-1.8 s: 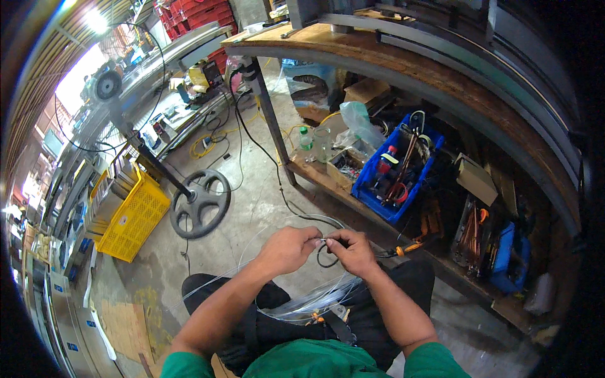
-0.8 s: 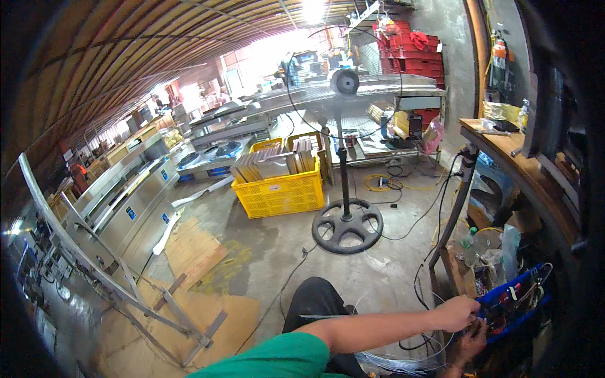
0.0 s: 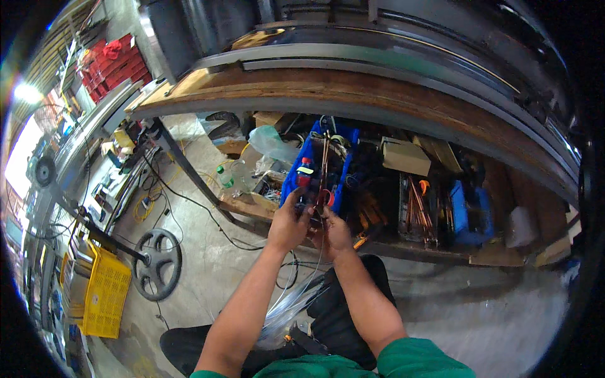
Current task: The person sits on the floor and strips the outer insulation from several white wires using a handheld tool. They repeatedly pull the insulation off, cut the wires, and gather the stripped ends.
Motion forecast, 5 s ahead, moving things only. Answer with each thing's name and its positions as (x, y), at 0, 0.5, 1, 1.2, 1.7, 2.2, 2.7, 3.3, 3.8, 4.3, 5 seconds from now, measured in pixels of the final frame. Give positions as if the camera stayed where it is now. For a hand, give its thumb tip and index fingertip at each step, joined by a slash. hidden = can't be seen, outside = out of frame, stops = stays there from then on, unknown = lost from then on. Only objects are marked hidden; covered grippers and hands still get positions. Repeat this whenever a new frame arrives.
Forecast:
folded silver wire strands: (316, 215) (315, 220) (315, 221) (311, 225) (317, 239) (315, 241) (320, 245) (315, 258) (298, 260) (296, 258) (319, 251)
left hand: (311, 209)/(305, 189) (314, 219)/(301, 188) (308, 224)/(300, 208) (304, 233)/(302, 225) (314, 239)/(311, 230) (317, 239)/(312, 226) (323, 250)/(319, 242) (308, 273)/(300, 274) (287, 299)/(281, 301) (287, 290)/(285, 292) (281, 316)/(283, 307)
right hand: (325, 206)/(312, 205) (325, 210)/(307, 211) (328, 208)/(314, 214) (329, 208)/(312, 219) (349, 208)/(326, 224) (344, 208)/(326, 224) (344, 204)/(331, 224) (334, 200)/(335, 223) (333, 184)/(320, 199) (313, 211)/(297, 214) (343, 170)/(339, 187)

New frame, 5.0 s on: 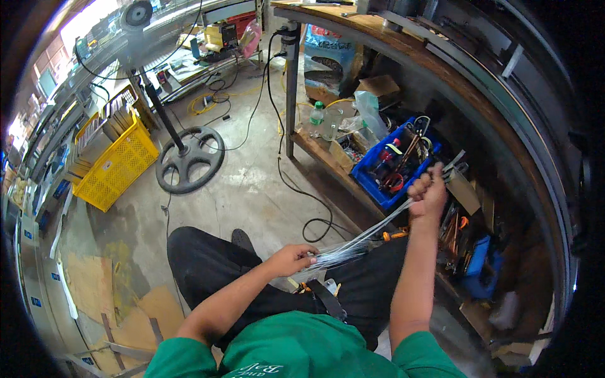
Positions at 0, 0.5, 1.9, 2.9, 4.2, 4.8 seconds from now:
coil of silver wire: (336, 257) (323, 263) (310, 263) stops
folded silver wire strands: (389, 217) (418, 249) (460, 272) (456, 248) (420, 213) (339, 250)
left hand: (314, 262)/(317, 254) (298, 286)/(303, 279) (370, 296)/(370, 300) (365, 282)/(365, 286) (368, 305)/(364, 301) (365, 315)/(360, 305)
right hand: (443, 164)/(433, 175) (502, 209)/(494, 210) (562, 219)/(551, 222) (450, 243)/(431, 263) (378, 253)/(373, 279) (348, 284)/(357, 302)

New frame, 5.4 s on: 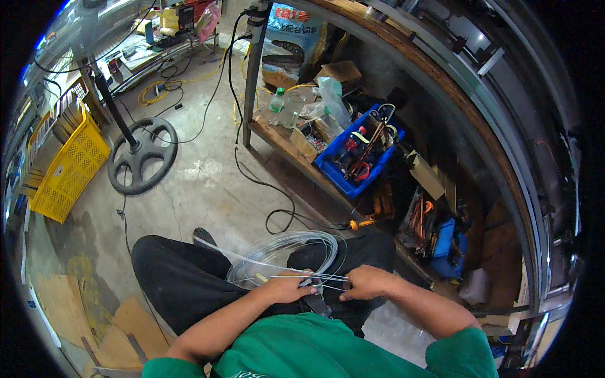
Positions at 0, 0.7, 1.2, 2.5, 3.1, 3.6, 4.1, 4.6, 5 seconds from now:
coil of silver wire: (284, 257) (282, 259) (263, 253) (249, 258) (249, 258) (249, 258) (249, 258) (249, 258) (252, 266)
folded silver wire strands: (317, 276) (334, 250) (379, 244) (394, 277) (379, 282) (378, 286) (372, 286) (370, 278) (392, 278)
left hand: (315, 292)/(316, 279) (294, 285)/(295, 277) (230, 263)/(233, 256) (329, 289)/(317, 284) (304, 287)/(289, 288) (305, 294)/(283, 299) (305, 294)/(285, 296) (290, 293)/(284, 283) (234, 289)/(230, 277)
right hand: (343, 298)/(353, 291) (369, 274)/(379, 268) (425, 272)/(427, 263) (431, 284)/(438, 283) (433, 291)/(440, 288) (430, 288)/(439, 287) (427, 291)/(430, 285) (308, 295)/(313, 290) (334, 300)/(343, 295)

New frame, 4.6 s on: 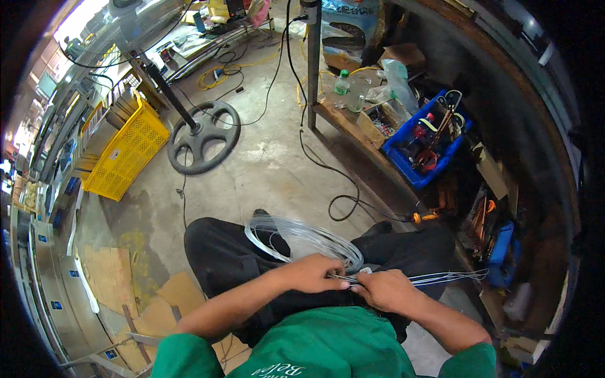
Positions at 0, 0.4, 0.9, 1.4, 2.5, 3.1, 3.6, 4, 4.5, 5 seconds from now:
folded silver wire strands: (425, 279) (446, 281) (453, 285) (440, 275) (422, 272) (418, 267) (422, 267) (422, 268) (417, 267) (417, 268)
left hand: (343, 284)/(338, 273) (287, 274)/(285, 261) (283, 259)/(277, 252) (267, 253)/(267, 248) (264, 255)/(252, 236) (251, 240)/(237, 223) (259, 238)/(248, 221) (260, 238)/(251, 225) (251, 224)/(242, 214) (258, 218)/(248, 210)
right hand: (360, 289)/(366, 283) (385, 296)/(395, 293) (404, 298)/(413, 295) (388, 290)/(396, 286) (362, 287)/(371, 285) (350, 276)/(356, 274) (356, 272)/(357, 269) (351, 274)/(356, 273) (347, 268)/(353, 267) (347, 265)/(352, 265)

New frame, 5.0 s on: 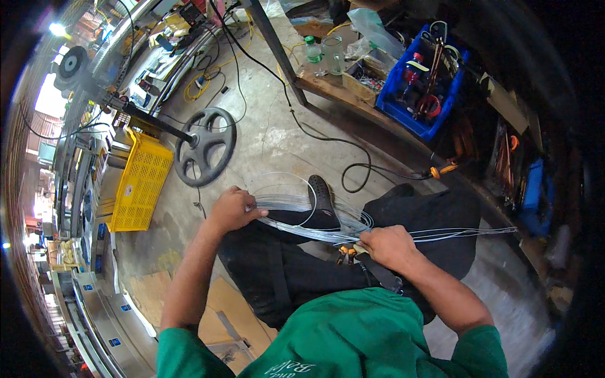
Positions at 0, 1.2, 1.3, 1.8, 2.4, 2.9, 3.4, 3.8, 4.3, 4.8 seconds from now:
coil of silver wire: (310, 219) (301, 202) (301, 202) (296, 212) (317, 209) (317, 209) (329, 215) (336, 215) (347, 206) (344, 215)
folded silver wire strands: (440, 234) (440, 229) (440, 228) (434, 231) (442, 234) (443, 235) (451, 228) (490, 231) (558, 267) hidden
left hand: (262, 215)/(251, 210) (392, 198)/(379, 203) (387, 202)/(381, 201) (341, 235)/(343, 225) (443, 168)/(445, 163) (438, 20)/(442, 16) (316, 230)/(311, 221) (321, 239)/(321, 224) (362, 237)/(368, 209) (508, 270)/(496, 267)
right hand: (362, 244)/(369, 242) (362, 240)/(364, 239) (360, 239)/(361, 238) (354, 247)/(352, 242) (351, 245)/(347, 233) (357, 242)/(353, 236) (373, 247)/(370, 245) (433, 247)/(439, 243) (522, 264)/(524, 262) unknown

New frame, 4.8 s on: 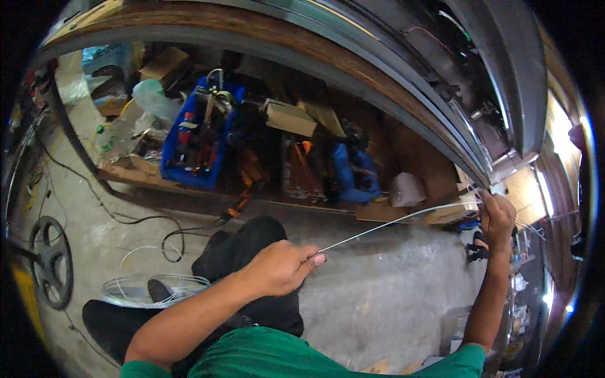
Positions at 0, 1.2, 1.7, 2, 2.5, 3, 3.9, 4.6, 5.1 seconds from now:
coil of silver wire: (151, 290) (162, 294) (189, 314) stops
folded silver wire strands: (487, 203) (456, 220) (474, 228) (479, 217) (456, 211) (437, 159) hidden (281, 222) (252, 106)
left hand: (323, 260)/(314, 263) (113, 278)/(111, 282) (350, 275)/(347, 241) (464, 212)/(457, 184) (448, 206)/(432, 197) (463, 134)/(440, 124) (462, 6)/(449, 4) outside/(408, 6) unknown
right hand: (489, 207)/(487, 193) (473, 226)/(473, 219) (454, 211)/(457, 203) (466, 217)/(469, 208) (454, 220)/(459, 205) (423, 175)/(408, 189) (378, 103)/(368, 62) (310, 145)/(292, 123) (247, 262)/(228, 268)

